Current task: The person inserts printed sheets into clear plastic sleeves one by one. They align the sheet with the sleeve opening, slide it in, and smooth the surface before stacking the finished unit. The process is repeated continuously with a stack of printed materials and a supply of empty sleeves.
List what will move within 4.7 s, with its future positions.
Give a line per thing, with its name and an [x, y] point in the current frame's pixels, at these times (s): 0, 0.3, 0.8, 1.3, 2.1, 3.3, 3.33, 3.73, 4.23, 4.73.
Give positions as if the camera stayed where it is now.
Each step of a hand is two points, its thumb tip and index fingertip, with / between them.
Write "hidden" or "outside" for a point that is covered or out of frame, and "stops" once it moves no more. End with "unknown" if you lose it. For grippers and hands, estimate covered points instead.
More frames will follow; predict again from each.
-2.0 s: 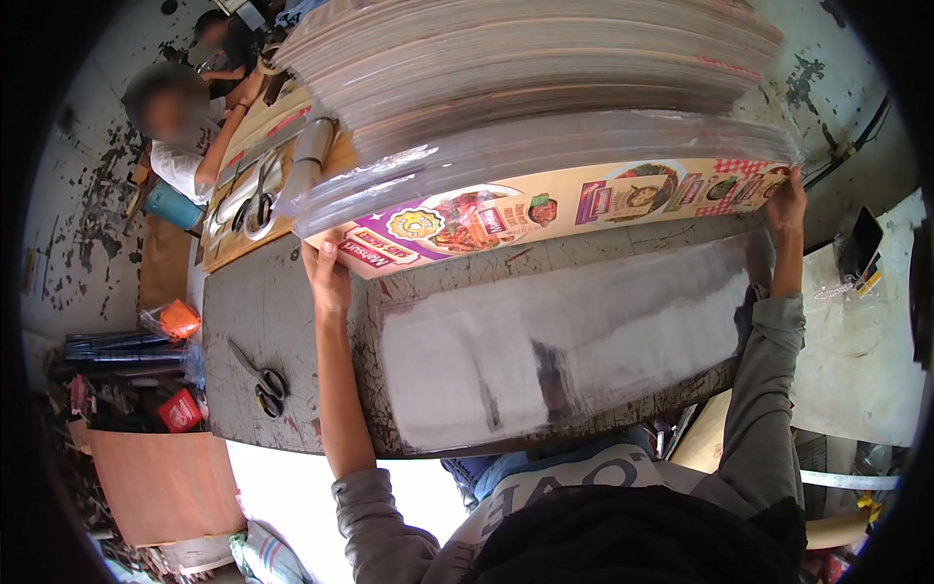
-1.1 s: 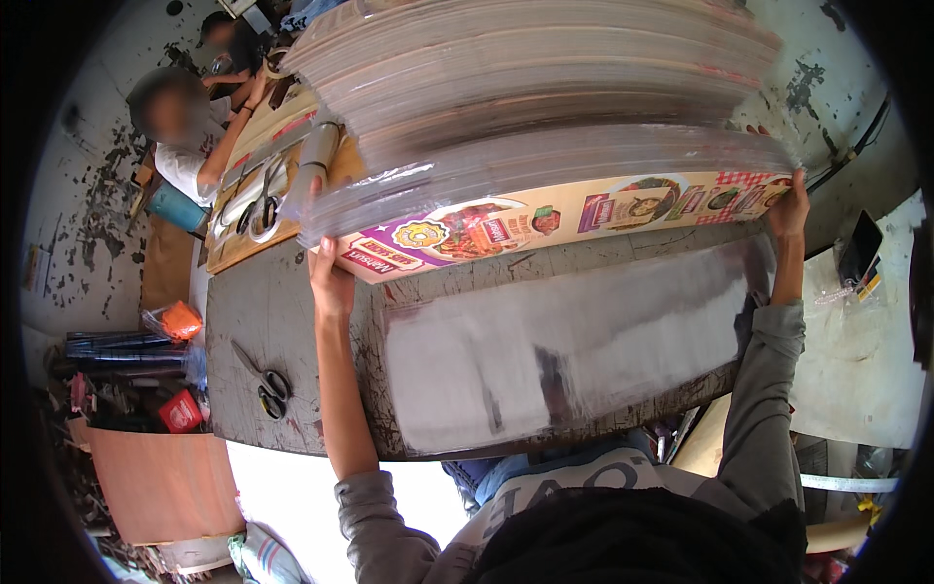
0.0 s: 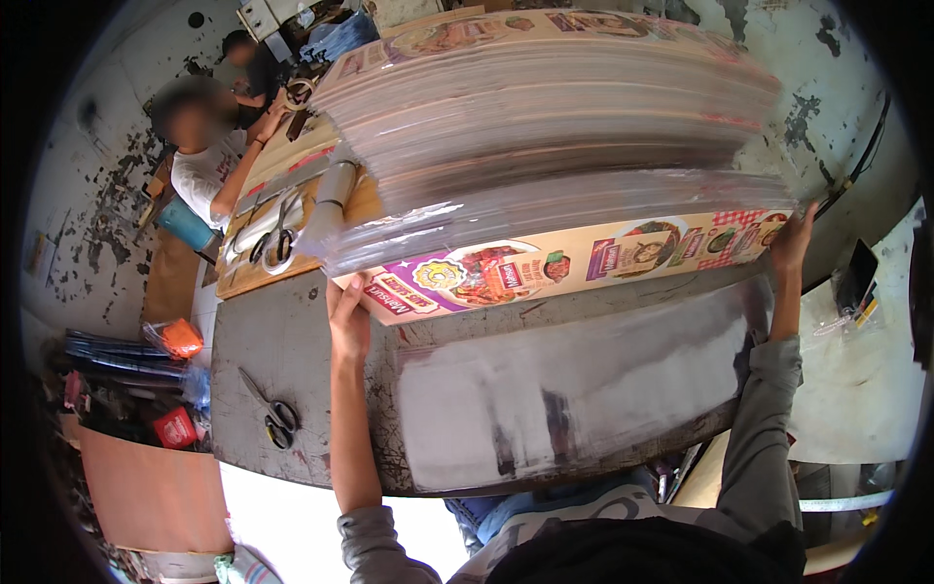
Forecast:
bundle of sleeved printed sheets: [569, 241] [566, 243] [570, 241] [571, 242] [569, 243] [579, 247] [578, 247] [580, 247] stops
left hand: [353, 277]/[353, 248] [352, 274]/[351, 249] [359, 272]/[352, 246] [338, 279]/[344, 244] [396, 307]/[380, 274] [381, 270]/[387, 288] [380, 270]/[386, 288] [383, 274]/[391, 295] [266, 264]/[308, 242] [269, 127]/[304, 132]
right hand: [806, 201]/[773, 188] [799, 203]/[767, 192] [815, 203]/[773, 185] [787, 212]/[765, 202] [748, 256]/[743, 236] [752, 208]/[743, 218] [750, 208]/[743, 220] [758, 205]/[748, 218] [792, 188]/[791, 180] [781, 67]/[783, 80]

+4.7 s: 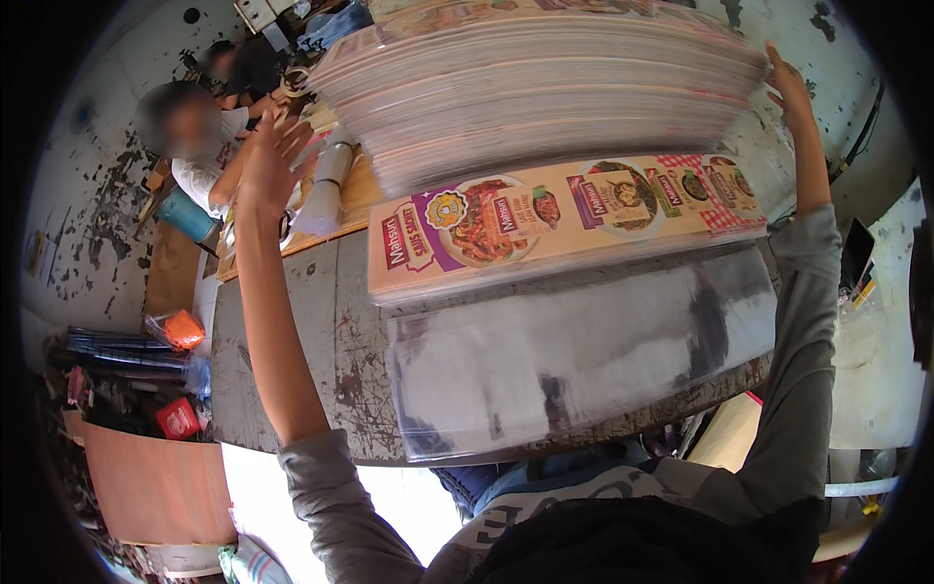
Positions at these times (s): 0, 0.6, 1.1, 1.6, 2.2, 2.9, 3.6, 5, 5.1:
bundle of sleeved printed sheets: hidden [527, 30] [543, 40] [541, 47] [546, 63] [580, 305] [577, 322] [584, 331] [579, 331]
left hand: [270, 110]/[303, 115] [278, 72]/[294, 86] [296, 74]/[303, 91] [308, 90]/[307, 91] [315, 119]/[322, 120] [385, 396]/[351, 355] [330, 386]/[322, 310] [332, 393]/[316, 331] [330, 389]/[317, 329]
right hand: [768, 47]/[773, 61] [745, 45]/[754, 60] [771, 53]/[764, 65] [770, 63]/[758, 67] [778, 87]/[763, 73] [816, 292]/[820, 249] [838, 289]/[818, 251] [599, 389]/[596, 380] [595, 394]/[594, 385]

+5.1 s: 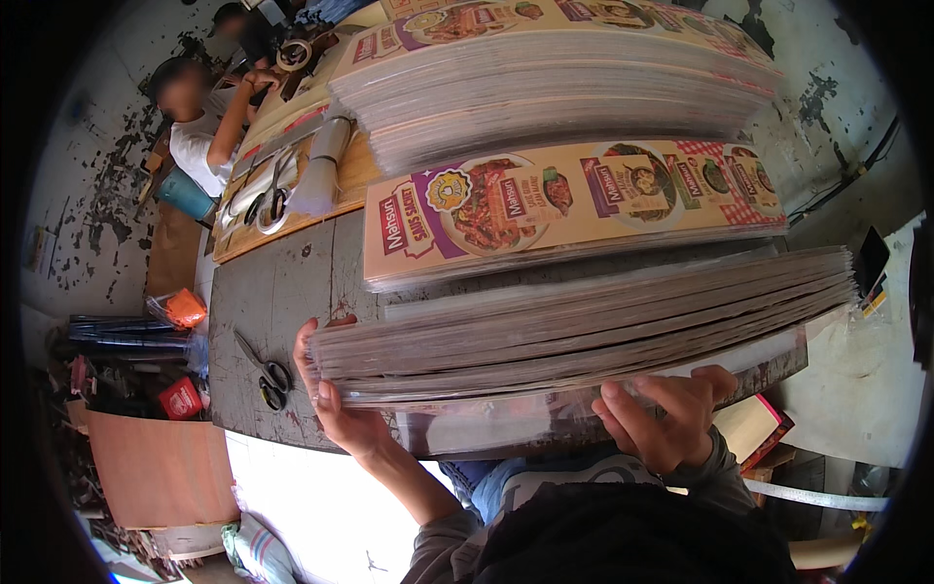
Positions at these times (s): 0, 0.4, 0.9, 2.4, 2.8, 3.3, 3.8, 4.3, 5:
bundle of sleeved printed sheets: [591, 333] [591, 336] [581, 342] [590, 333] [587, 336] [583, 344] [575, 360] [573, 361] [575, 353]
left hand: [320, 387]/[308, 320] [320, 393]/[315, 316] [325, 380]/[315, 314] [328, 385]/[317, 313] [329, 384]/[319, 313] [304, 405]/[310, 314] [327, 408]/[316, 318] [306, 400]/[311, 319] [297, 390]/[311, 315]
right hand: [604, 401]/[603, 395] [591, 419]/[609, 398] [599, 410]/[614, 402] [621, 397]/[646, 373] [625, 430]/[654, 434] [608, 449]/[648, 436] [584, 460]/[632, 409] [593, 446]/[627, 420] [579, 435]/[607, 383]

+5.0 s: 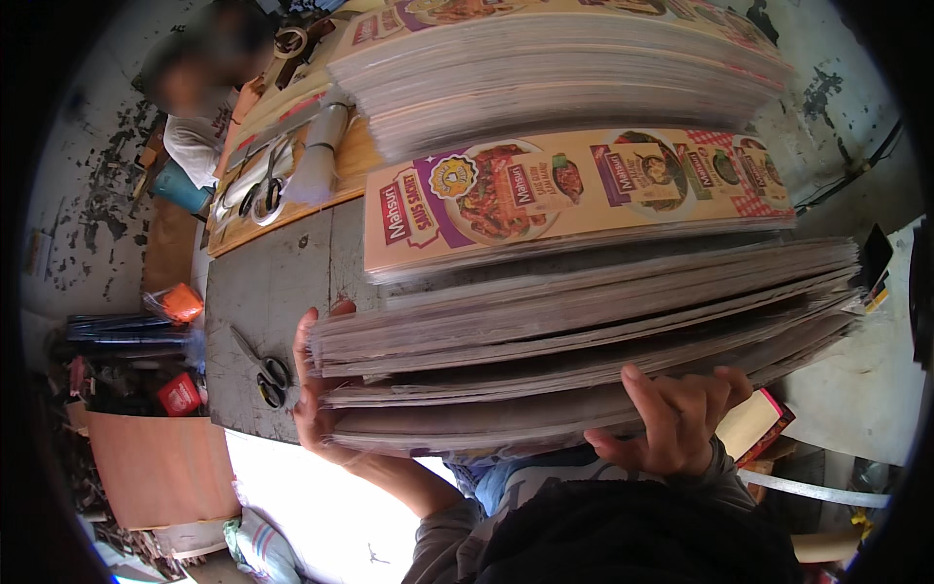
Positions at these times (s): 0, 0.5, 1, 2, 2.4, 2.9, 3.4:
bundle of sleeved printed sheets: [588, 347] [586, 343] [589, 340] [591, 332] [587, 333] [590, 331] [579, 331]
left hand: [296, 392]/[308, 311] [291, 386]/[307, 313] [301, 378]/[297, 305] [325, 398]/[301, 293] [332, 395]/[298, 289] [315, 393]/[298, 295] [296, 372]/[298, 294]
right hand: [592, 432]/[621, 378] [602, 440]/[616, 407] [601, 439]/[625, 421] [607, 437]/[624, 383] [610, 433]/[627, 413] [614, 433]/[636, 407] [612, 429]/[636, 410]

